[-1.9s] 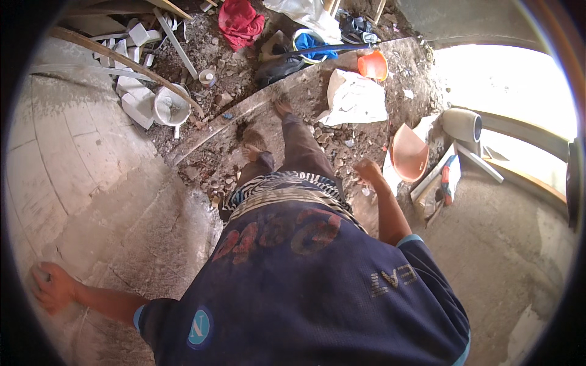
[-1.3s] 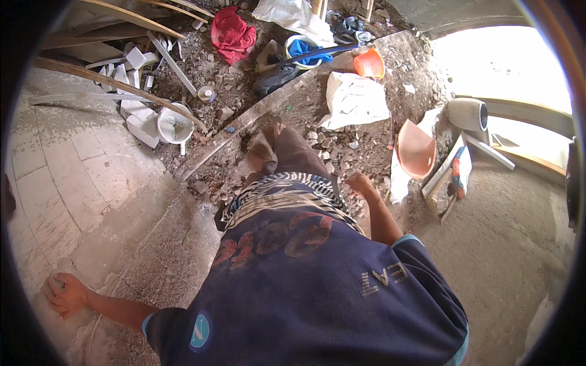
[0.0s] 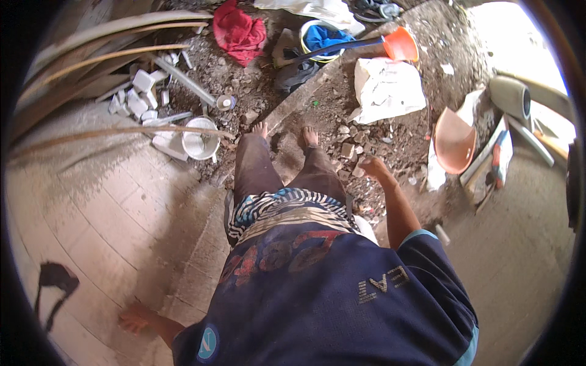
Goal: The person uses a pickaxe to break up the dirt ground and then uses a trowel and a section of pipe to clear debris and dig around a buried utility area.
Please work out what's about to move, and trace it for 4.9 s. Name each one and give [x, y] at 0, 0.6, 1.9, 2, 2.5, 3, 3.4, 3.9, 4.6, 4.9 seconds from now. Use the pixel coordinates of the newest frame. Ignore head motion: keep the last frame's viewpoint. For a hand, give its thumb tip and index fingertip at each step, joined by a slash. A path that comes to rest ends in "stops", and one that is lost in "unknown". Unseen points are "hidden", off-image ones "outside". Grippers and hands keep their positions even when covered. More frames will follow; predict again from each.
pickaxe with wooden handle: hidden hidden [276, 235] [278, 238] [298, 260] [318, 155] [304, 145] [321, 142] [294, 152] [313, 166]
left hand: [125, 304]/[117, 317] [167, 186]/[163, 183] [159, 163]/[151, 153] [167, 154]/[160, 144] [260, 197]/[261, 188] [289, 205]/[285, 193] [265, 196]/[260, 191] [266, 190]/[264, 186] [254, 205]/[251, 201] [253, 220]/[249, 215]
right hand: [358, 166]/[361, 166] [302, 235]/[309, 234] [262, 257]/[262, 259] [263, 260]/[262, 263] [272, 297]/[274, 297] [300, 166]/[302, 166] [297, 140]/[300, 144] [310, 140]/[313, 140] [287, 152]/[288, 153] [299, 170]/[300, 170]

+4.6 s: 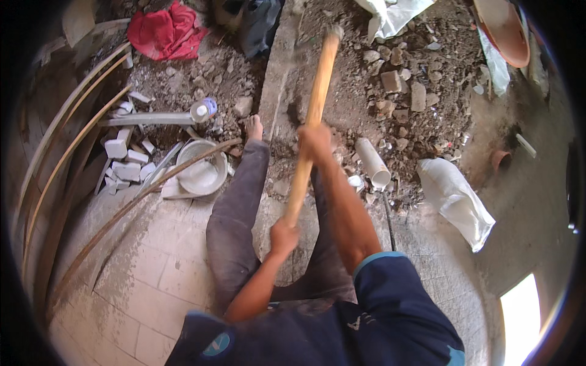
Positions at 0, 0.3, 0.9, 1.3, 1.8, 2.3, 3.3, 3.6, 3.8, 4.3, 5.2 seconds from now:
pickaxe with wooden handle: [313, 124] [351, 132] [344, 139] [303, 162] [308, 133] [357, 94] [335, 140] [313, 116] [310, 167] [297, 155] [355, 115]
left hand: [298, 226]/[292, 221] [306, 245]/[299, 240] [300, 252]/[294, 248] [292, 258]/[285, 256] [298, 231]/[292, 226] [302, 202]/[295, 197] [293, 252]/[286, 248] [287, 218]/[281, 216] [289, 263]/[283, 258] [286, 252]/[279, 251] [298, 233]/[291, 231]
right hand: [303, 130]/[305, 131] [331, 153]/[334, 151] [323, 165]/[326, 164] [292, 170]/[296, 173] [299, 137]/[302, 139] [333, 104]/[336, 105] [315, 165]/[316, 168] [303, 128]/[305, 129] [300, 176]/[304, 180] [289, 160]/[290, 164] [321, 143]/[324, 144]

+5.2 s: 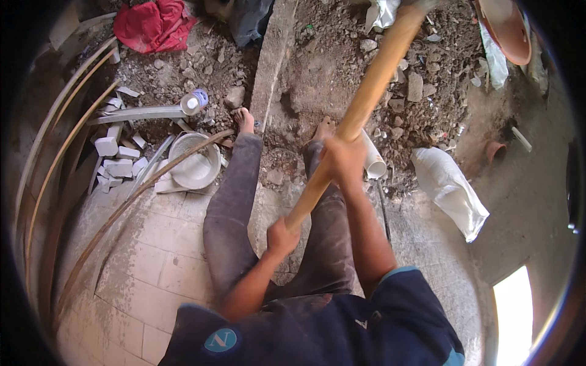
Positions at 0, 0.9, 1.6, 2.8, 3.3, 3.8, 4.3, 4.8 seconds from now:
pickaxe with wooden handle: [360, 110] [307, 152] [297, 170] [319, 129] [321, 119] [357, 72] [340, 111] [439, 181]
left hand: [295, 226]/[287, 223] [284, 247]/[279, 245] [289, 264]/[282, 261] [299, 230]/[292, 227] [295, 222]/[288, 218] [308, 185]/[299, 180] [307, 212]/[300, 206] [277, 202]/[267, 188]
right hand: [325, 138]/[327, 139] [298, 169]/[299, 167] [286, 175]/[291, 179] [307, 139]/[309, 144] [307, 135]/[311, 138] [339, 85]/[340, 88] [329, 120]/[332, 122] [432, 173]/[431, 178]

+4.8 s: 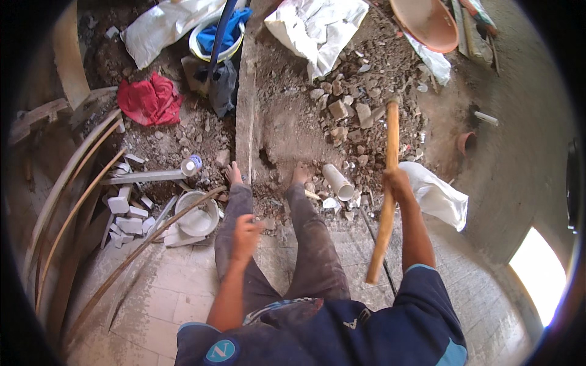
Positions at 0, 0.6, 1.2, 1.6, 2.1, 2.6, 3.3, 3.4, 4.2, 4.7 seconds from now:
pickaxe with wooden handle: [391, 178] [391, 244] [373, 267] [357, 272] [341, 279] [349, 287] [428, 269] [434, 261] [193, 333] [176, 346]
left hand: [259, 226]/[251, 218] [202, 247]/[200, 249] [205, 228]/[201, 229] [181, 218]/[174, 216] [183, 192]/[174, 190] [195, 204]/[189, 202] [214, 245]/[209, 243] [235, 260]/[227, 254] [262, 360]/outside [174, 347]/[166, 348]
right hand: [382, 174]/[383, 178] [390, 262]/[392, 260] [364, 279]/[364, 279] [341, 283]/[341, 284] [327, 289]/[325, 287] [338, 300]/[338, 297] [432, 305]/[437, 298] [438, 298]/[442, 293] [218, 333]/[217, 329] [239, 286]/[240, 265]

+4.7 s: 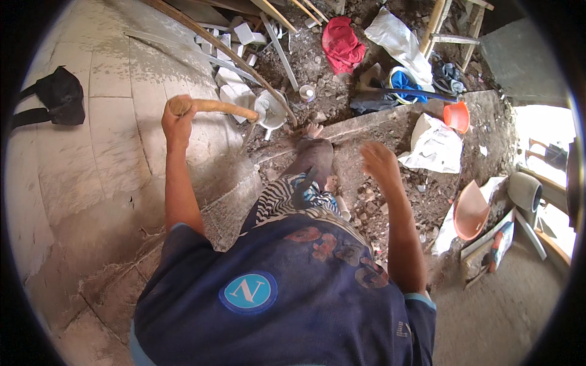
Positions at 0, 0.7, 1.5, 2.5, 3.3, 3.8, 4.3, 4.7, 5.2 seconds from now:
pickaxe with wooden handle: [220, 107] [217, 127] [225, 122] [225, 103] stops
left hand: [195, 107]/[187, 97] [187, 121]/[178, 122] [200, 129]/[193, 124] [269, 152]/[264, 151] [384, 136]/[380, 132] [394, 190]/[397, 188] [396, 192]/[398, 187] [399, 190]/[401, 186] [413, 189]/[412, 185]
right hand: [363, 153]/[363, 151] [384, 230]/[385, 235] [384, 247]/[382, 249] [347, 262]/[343, 265] [273, 236]/[268, 237] [352, 215]/[342, 215] [343, 200]/[339, 196] [357, 197]/[350, 185] [372, 183]/[367, 170]

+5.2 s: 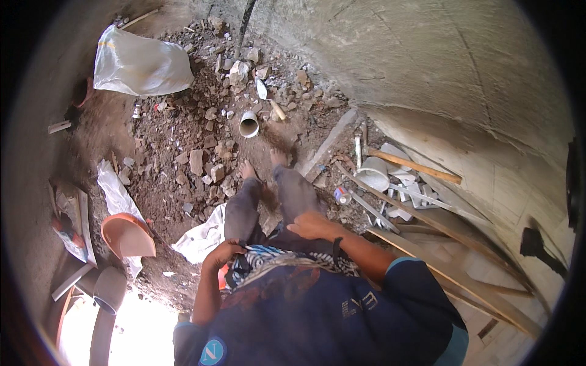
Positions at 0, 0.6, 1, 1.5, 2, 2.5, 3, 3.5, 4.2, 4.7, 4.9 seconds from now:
metal trowel with pale handle: [267, 99] [265, 96] [262, 96] [318, 104] [269, 79] [288, 88] [307, 106] [305, 112] [306, 120] [280, 82] [282, 67]
left hand: [244, 249]/[246, 248] [257, 125]/[246, 115] [254, 125]/[248, 116] [252, 124]/[247, 116] unknown
right hand: [290, 224]/[301, 226] [280, 114]/[281, 108] [274, 112]/[277, 107] [311, 114]/[315, 116] [270, 94]/[270, 94] [280, 97]/[277, 100] [300, 109]/[297, 113] [288, 117]/[292, 118] [310, 127]/[311, 124] [295, 82]/[295, 80] [295, 76]/[298, 75]

